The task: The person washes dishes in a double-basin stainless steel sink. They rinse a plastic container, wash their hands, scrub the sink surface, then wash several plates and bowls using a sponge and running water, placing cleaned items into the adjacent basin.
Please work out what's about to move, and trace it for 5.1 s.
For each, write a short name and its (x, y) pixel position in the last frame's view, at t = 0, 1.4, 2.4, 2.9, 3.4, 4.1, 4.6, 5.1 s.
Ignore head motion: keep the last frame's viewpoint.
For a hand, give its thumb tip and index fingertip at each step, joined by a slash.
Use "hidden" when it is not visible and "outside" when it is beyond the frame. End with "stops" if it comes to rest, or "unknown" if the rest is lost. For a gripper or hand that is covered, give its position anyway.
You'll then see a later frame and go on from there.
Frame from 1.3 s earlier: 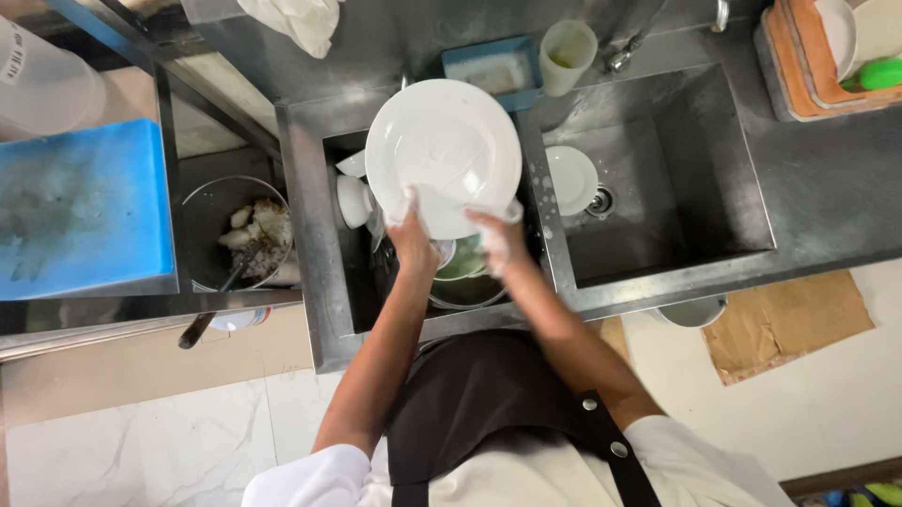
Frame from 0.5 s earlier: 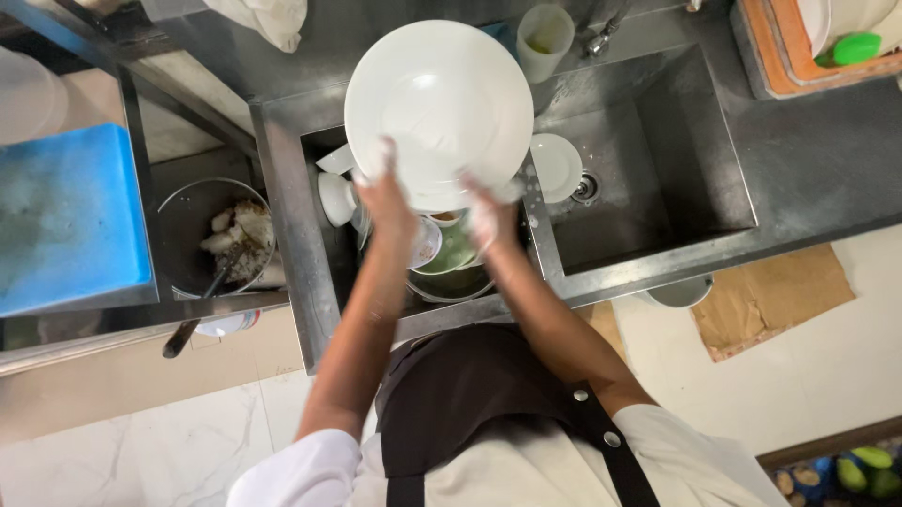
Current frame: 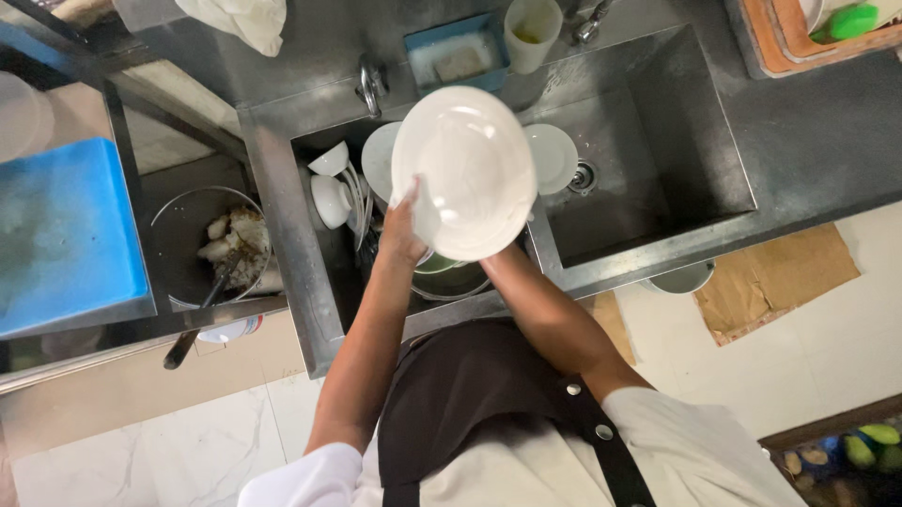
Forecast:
large white plate: (464, 173) (542, 176) (554, 179) stops
large white plate: (386, 159) (393, 169) (414, 160) (410, 155) (416, 170) (442, 187) (438, 193) (406, 201)
soapy green sponge: hidden (542, 209) (517, 210) (483, 211) (481, 251) (417, 156) (414, 188) (394, 207)
chrome faucet handle: (362, 93) (362, 93) (366, 69) (384, 89) stops
left hand: (415, 181)/(417, 171) (377, 189)/(364, 186) (368, 83)/(358, 84) (385, 123)/(390, 134) (395, 170)/(376, 163) (385, 176)/(394, 183) (391, 182)/(398, 192) (363, 189)/(375, 196)
right hand: (462, 159)/(453, 149) (543, 187)/(546, 190) (511, 209)/(528, 204) (476, 212)/(492, 202) (473, 255)/(491, 243) (406, 174)/(412, 150) (402, 187)/(414, 179) (385, 203)/(401, 199)

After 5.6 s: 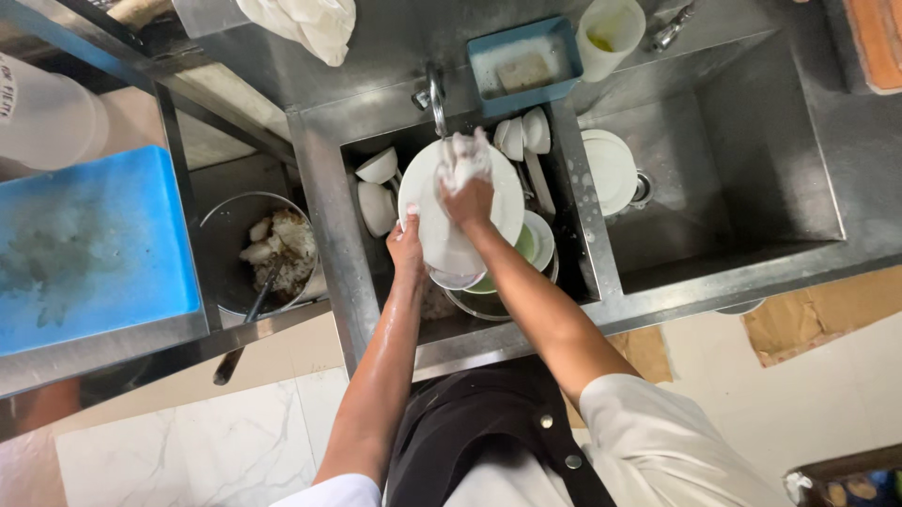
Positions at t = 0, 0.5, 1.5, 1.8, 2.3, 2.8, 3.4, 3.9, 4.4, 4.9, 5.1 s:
large white plate: (461, 206) (476, 212) (510, 173) (508, 203) (489, 199) (493, 221) (492, 224) (495, 184) (496, 183) (504, 192) (554, 203)
soapy green sponge: (462, 159) (473, 184) (474, 187) (476, 165) (551, 125) (552, 146) (495, 161) (465, 210) (475, 225) (519, 215) (546, 193)
left hand: (411, 208)/(418, 208) (421, 216)/(432, 210) (456, 180)/(466, 165) (476, 193)/(480, 173) (463, 205)/(460, 190) (474, 214)/(468, 199) (469, 210)/(467, 196) (434, 189)/(449, 175) (429, 196)/(441, 183) (451, 198)/(459, 195) (500, 191)/(504, 193)
right hand: (419, 188)/(434, 181) (455, 206)/(469, 209) (470, 191)/(474, 160) (479, 151)/(477, 126) (515, 126)/(530, 118) (524, 146)/(544, 139) (514, 147)/(536, 140) (466, 231)/(478, 217) (476, 234)/(481, 216) (511, 218)/(516, 199) (541, 219)/(549, 198)

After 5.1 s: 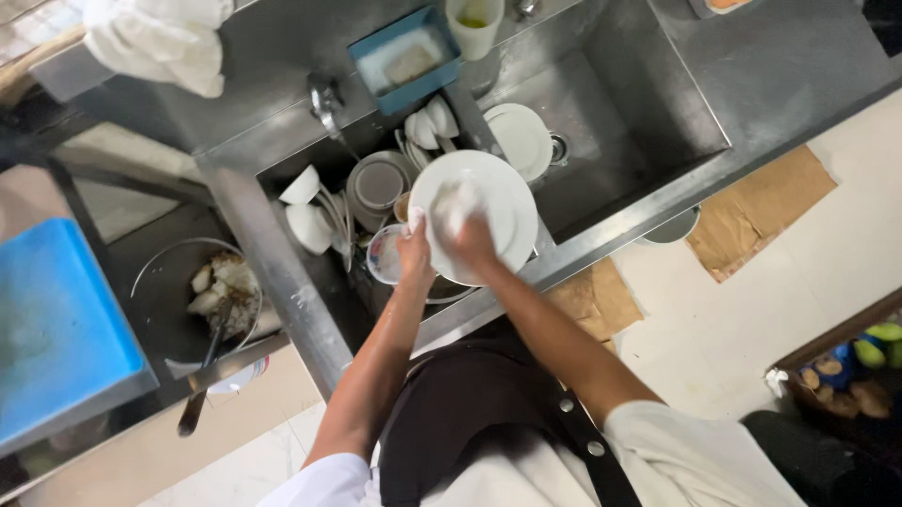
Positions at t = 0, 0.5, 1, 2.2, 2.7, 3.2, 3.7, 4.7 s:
large white plate: (472, 218) (492, 216) (500, 208) (501, 209) (503, 204) (504, 195) (510, 197) (511, 208)
soapy green sponge: (454, 207) (480, 231) (497, 228) (489, 230) (517, 217) (502, 180) (498, 167) (508, 172)
left hand: (417, 216)/(423, 218) (447, 213)/(448, 216) (454, 204)/(446, 217) (456, 211)/(457, 220) (475, 210)/(463, 207) (481, 214)/(465, 207) (481, 216)/(470, 209) (477, 216)/(461, 212)
right hand: (455, 232)/(457, 212) (473, 244)/(474, 228) (501, 246)/(501, 232) (500, 243)/(498, 235) (521, 231)/(520, 225) (501, 216)/(505, 216) (507, 196)/(493, 175) (513, 212)/(509, 199)

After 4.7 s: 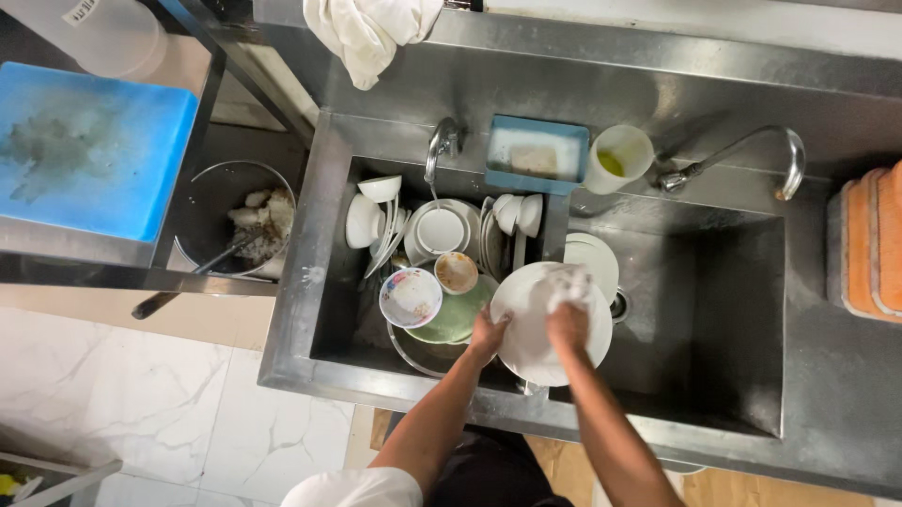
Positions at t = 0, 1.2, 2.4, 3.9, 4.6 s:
large white plate: (550, 324) (541, 308) stops
soapy green sponge: (567, 289) (604, 322) (549, 355) (600, 325) (517, 309)
left hand: (513, 313)/(502, 298) (508, 301)/(499, 289) (501, 291)/(502, 291) (516, 314)/(510, 297) (499, 300)/(504, 303)
right hand: (549, 328)/(554, 312) (584, 325)/(583, 304) (534, 353)/(544, 348) (572, 329)/(582, 314) (510, 334)/(517, 309)

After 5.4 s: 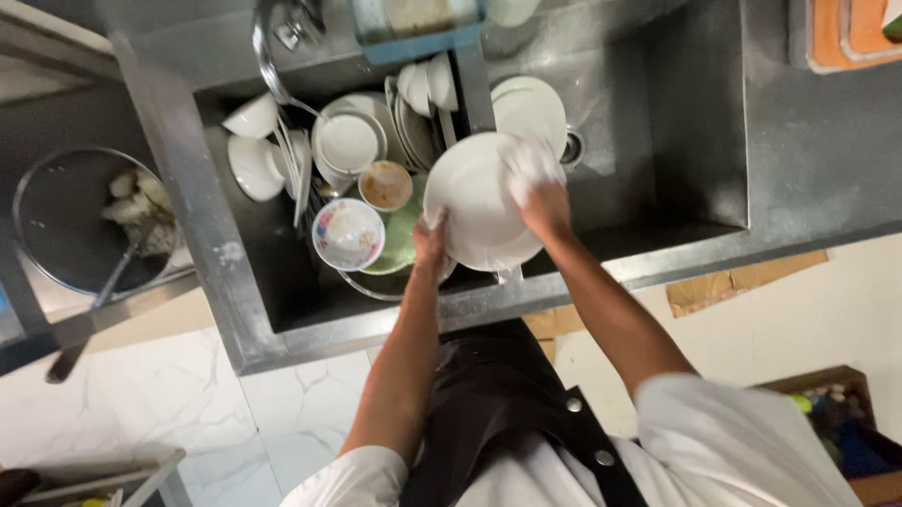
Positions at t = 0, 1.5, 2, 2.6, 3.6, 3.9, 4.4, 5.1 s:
large white plate: (489, 201) (490, 203) (487, 201) (454, 232) (316, 178) (302, 169) (417, 201) (523, 149)
soapy green sponge: (530, 168) (479, 169) (488, 149) (449, 138) (435, 230) (397, 270) (492, 270) (528, 201)
left hand: (445, 209)/(445, 205) (431, 206)/(440, 200) (426, 204)/(434, 200) (406, 218)/(397, 206) (248, 224)/(244, 200) (248, 230)/(238, 207) (381, 222)/(376, 206) (340, 248)/(321, 230)
right hand: (513, 205)/(522, 199) (472, 200)/(481, 199) (457, 183)/(475, 177) (460, 177)/(470, 160) (373, 232)/(388, 204) (345, 253)/(358, 223) (443, 233)/(456, 212) (518, 170)/(530, 164)

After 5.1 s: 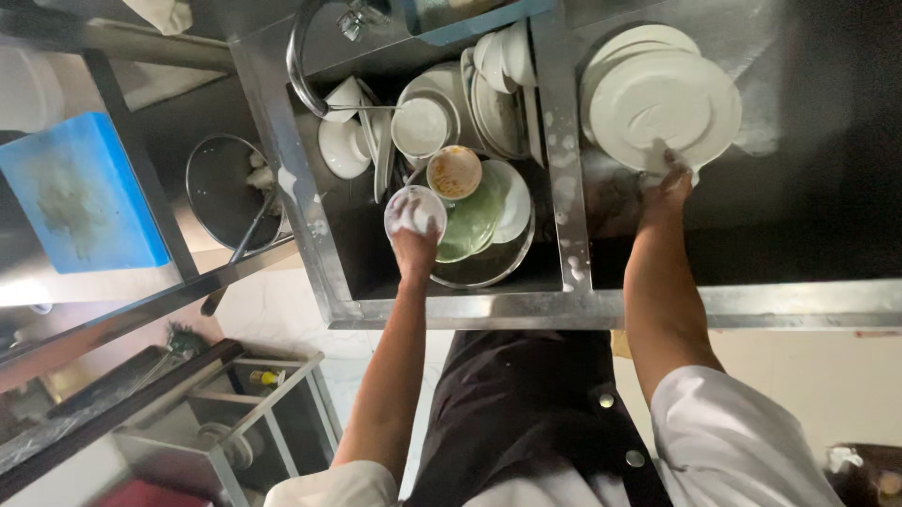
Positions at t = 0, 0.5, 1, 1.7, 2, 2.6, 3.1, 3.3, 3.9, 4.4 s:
large white plate: (665, 111) (661, 131) stops
soapy green sponge: (660, 179) (639, 190) (501, 220) (455, 218) (436, 248) (442, 226) (407, 251) (392, 240) (426, 261) (438, 248)
small white bowl: (420, 127) (411, 126) (418, 130) (396, 257) (378, 270) (371, 272) (357, 278) (343, 282) (374, 294) (376, 304)
left hand: (434, 217)/(417, 197) (434, 159)/(425, 149) (440, 147)/(433, 141) (447, 216)/(443, 196) (418, 204)/(446, 199) (413, 210)/(426, 187) (380, 199)/(423, 202) (363, 216)/(402, 189) (411, 202)/(424, 201) (413, 209)/(431, 213)
right hand: (652, 140)/(671, 132) (638, 163)/(651, 156) (500, 207)/(500, 199) (430, 218)/(438, 217) (409, 261)/(419, 240) (421, 246)/(423, 216) (393, 264)/(388, 237) (370, 269)/(380, 245) (400, 276)/(394, 244) (424, 273)/(417, 240)

